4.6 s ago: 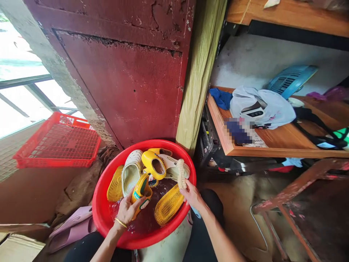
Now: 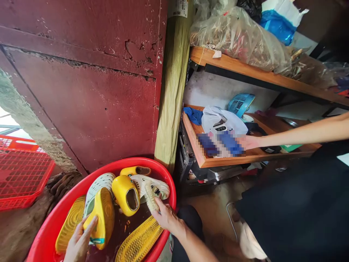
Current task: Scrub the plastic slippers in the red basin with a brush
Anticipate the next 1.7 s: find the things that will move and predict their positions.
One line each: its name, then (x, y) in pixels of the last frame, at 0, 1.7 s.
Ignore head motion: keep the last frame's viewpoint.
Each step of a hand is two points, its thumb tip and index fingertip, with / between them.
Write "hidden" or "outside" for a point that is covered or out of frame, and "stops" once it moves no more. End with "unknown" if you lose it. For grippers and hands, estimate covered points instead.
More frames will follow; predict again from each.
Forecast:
scrub brush with blue handle: (152, 200) (122, 221)
right hand: (153, 215)/(152, 200) (144, 229)/(131, 219)

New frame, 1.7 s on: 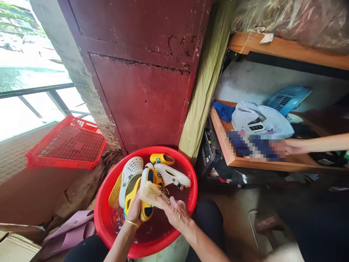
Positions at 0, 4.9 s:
scrub brush with blue handle: (153, 195) (173, 188)
right hand: (169, 206)/(160, 195) (174, 198)/(174, 187)

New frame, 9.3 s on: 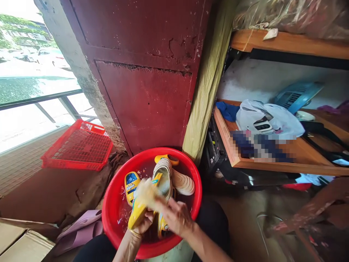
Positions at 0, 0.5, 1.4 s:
scrub brush with blue handle: (152, 196) (167, 182) (160, 198)
yellow slide slipper with teal trim: (142, 205) (146, 210) (148, 208)
left hand: (148, 203)/(148, 198) (152, 205)/(151, 197) (159, 217)/(154, 219)
right hand: (168, 206)/(160, 195) (168, 204)/(162, 193) (171, 216)/(163, 204)

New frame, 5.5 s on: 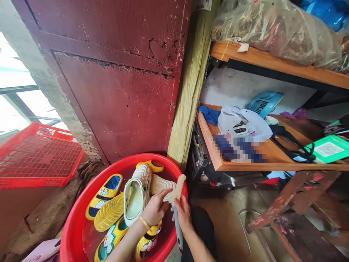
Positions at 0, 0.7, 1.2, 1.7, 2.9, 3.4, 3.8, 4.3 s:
scrub brush with blue handle: (178, 195) (183, 194) (168, 198) (149, 202) (141, 201) (136, 223) (141, 214) (147, 205)
white perforated clog: (162, 186) (163, 188) (126, 184) (115, 209) (149, 202) (154, 201) (157, 201) (158, 200)
left hand: (166, 203)/(171, 191) (158, 202)/(162, 182) (128, 198)/(127, 197) (95, 227)/(112, 211) (127, 232)/(129, 215) unknown

